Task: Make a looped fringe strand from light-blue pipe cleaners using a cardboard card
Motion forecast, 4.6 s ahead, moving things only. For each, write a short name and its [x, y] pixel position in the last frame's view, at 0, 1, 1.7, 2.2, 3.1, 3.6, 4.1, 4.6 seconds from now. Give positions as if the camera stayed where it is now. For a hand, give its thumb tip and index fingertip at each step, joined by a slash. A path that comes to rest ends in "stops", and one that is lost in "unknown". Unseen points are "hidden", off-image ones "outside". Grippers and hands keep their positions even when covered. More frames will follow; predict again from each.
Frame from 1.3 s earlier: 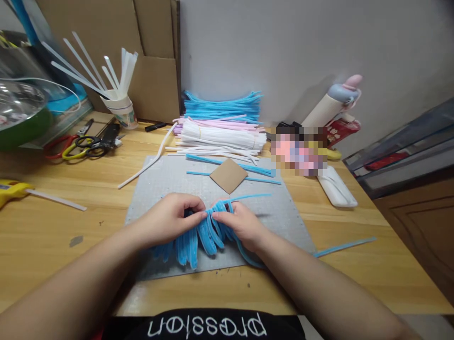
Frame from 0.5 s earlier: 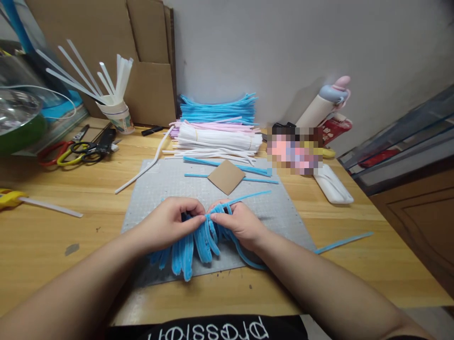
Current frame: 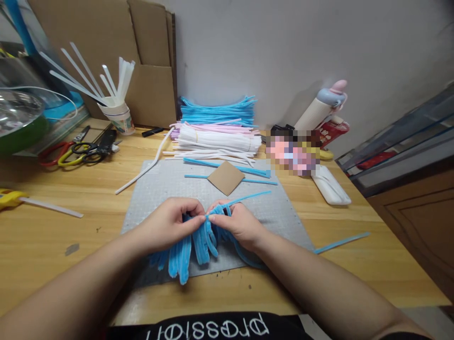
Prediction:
light-blue looped pipe cleaner fringe strand: [195, 243] [193, 226] [191, 229] [189, 232] [183, 223] [183, 228] [182, 224] [180, 225]
left hand: [205, 218]/[202, 226] [199, 201]/[196, 208] [204, 206]/[200, 211] [205, 209]/[199, 212] [197, 197]/[190, 203] [199, 201]/[190, 205] [198, 198]/[189, 203] [196, 197]/[188, 204]
right hand: [205, 220]/[209, 217] [209, 227]/[208, 208] [212, 233]/[206, 219] [213, 231]/[207, 216] [206, 221]/[206, 218] [206, 223]/[212, 224] [208, 219]/[211, 220] [200, 227]/[209, 224]

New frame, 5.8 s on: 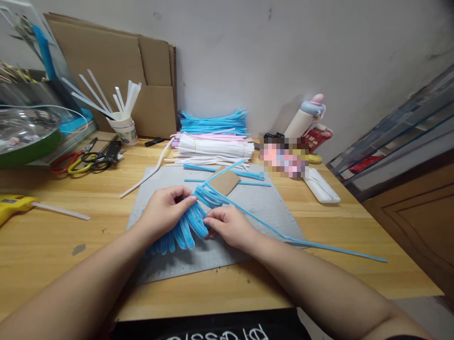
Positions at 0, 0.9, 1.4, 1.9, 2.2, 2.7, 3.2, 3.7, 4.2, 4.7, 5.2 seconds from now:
light-blue looped pipe cleaner fringe strand: [184, 225] [187, 228] [193, 239] [192, 239] [192, 239] [192, 237] [192, 239] [191, 241] [189, 238] [185, 230] [179, 217]
left hand: [199, 197]/[194, 205] [202, 204]/[198, 208] [206, 216]/[202, 219] [206, 214]/[203, 220] [206, 213]/[202, 218] [206, 212]/[203, 214] [207, 215]/[204, 220] [210, 218]/[204, 222] [206, 214]/[202, 217] [201, 202]/[197, 207] [192, 187]/[188, 192]
right hand: [200, 220]/[205, 230] [218, 212]/[216, 212] [208, 213]/[213, 212] [208, 216]/[210, 214] [204, 220]/[210, 217] [207, 213]/[211, 212] [206, 214]/[209, 212] [204, 217]/[209, 213] [204, 226]/[205, 219] [204, 226]/[204, 211] [207, 211]/[208, 209]

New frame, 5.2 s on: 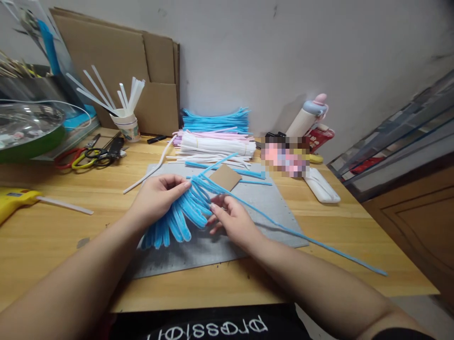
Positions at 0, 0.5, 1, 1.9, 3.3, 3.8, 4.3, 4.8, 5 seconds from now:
light-blue looped pipe cleaner fringe strand: [182, 212] [183, 212] [186, 214] [194, 227] [196, 233] [197, 232] [187, 223] [198, 240] [197, 240]
left hand: [195, 184]/[190, 189] [195, 184]/[192, 188] [198, 187]/[195, 190] [206, 199]/[203, 204] [209, 205]/[206, 206] [209, 204]/[208, 201] [197, 198]/[199, 197] [209, 219]/[214, 221] [209, 218]/[214, 220]
right hand: [209, 207]/[210, 206] [208, 206]/[208, 207] [204, 214]/[203, 212] [210, 209]/[210, 202] [214, 205]/[219, 196] [215, 204]/[215, 194] unknown

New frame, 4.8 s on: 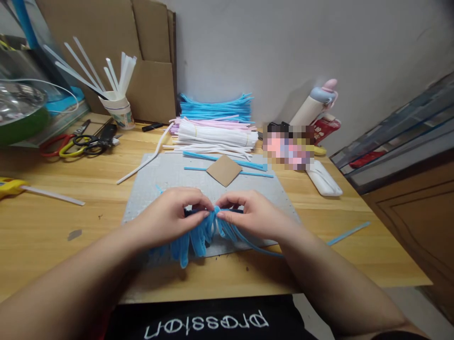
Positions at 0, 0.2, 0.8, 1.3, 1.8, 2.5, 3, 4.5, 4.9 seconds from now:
light-blue looped pipe cleaner fringe strand: [195, 234] [194, 234] [193, 234] [192, 235] [191, 234] [191, 236] [191, 234] [187, 223] [188, 229]
left hand: [207, 212]/[213, 214] [207, 211]/[212, 213] [210, 212]/[208, 212] [211, 212]/[210, 213] [211, 210]/[212, 210] [211, 209]/[209, 205] [211, 210]/[209, 209] [197, 239]/[202, 217] [197, 214]/[202, 216]
right hand: [219, 215]/[214, 214] [217, 214]/[214, 211] [217, 217]/[215, 214] [214, 217]/[214, 212] [214, 214]/[217, 208] [213, 213]/[215, 209] [212, 213]/[210, 209] [214, 205]/[203, 206] [212, 208]/[207, 208]

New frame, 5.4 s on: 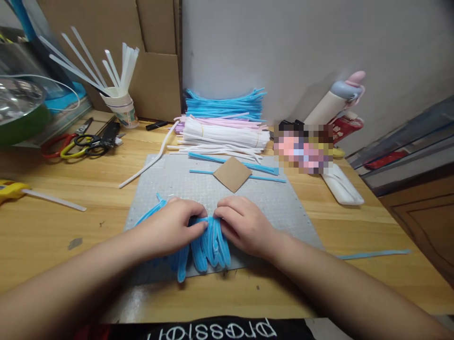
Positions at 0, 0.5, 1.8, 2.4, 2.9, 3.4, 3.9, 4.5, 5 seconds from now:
light-blue looped pipe cleaner fringe strand: [194, 243] [200, 252] [204, 249] [206, 246] [207, 247] [208, 247] [208, 238] stops
left hand: [207, 224]/[203, 230] [218, 225]/[211, 235] [214, 227]/[217, 228] [212, 225]/[215, 228] [214, 226]/[217, 228] [216, 225]/[218, 226] [226, 210]/[230, 208] [227, 211]/[235, 207] [224, 219]/[233, 220]
right hand: [221, 222]/[213, 219] [231, 230]/[215, 227] [228, 229]/[223, 219] [234, 227]/[226, 221] [233, 229]/[223, 221] [236, 229]/[223, 227] [232, 213]/[231, 206] [236, 213]/[240, 209] [234, 217]/[230, 220]

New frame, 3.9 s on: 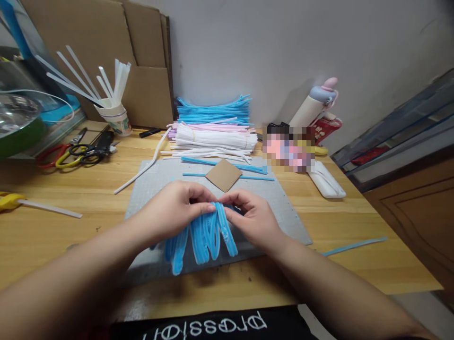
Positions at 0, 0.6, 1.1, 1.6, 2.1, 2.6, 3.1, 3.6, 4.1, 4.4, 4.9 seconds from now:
light-blue looped pipe cleaner fringe strand: [199, 233] [201, 232] [202, 234] [199, 237] [196, 240] [196, 238] [193, 225] [197, 222] [196, 216] stops
left hand: [215, 207]/[219, 205] [215, 207]/[223, 204] [213, 215]/[221, 216] [218, 215]/[211, 218] [213, 218]/[210, 220] [217, 217]/[211, 221] [210, 198]/[202, 207] [205, 201]/[202, 208] [203, 196]/[198, 204] [198, 188]/[194, 197] [199, 190]/[195, 201]
right hand: [221, 210]/[219, 203] [224, 209]/[227, 205] [222, 213]/[219, 216] [216, 216]/[216, 218] [216, 217]/[215, 223] [219, 215]/[219, 221] [240, 213]/[226, 207] [213, 217]/[206, 202] [221, 202]/[211, 195] [214, 210]/[210, 210] [211, 210]/[214, 212]

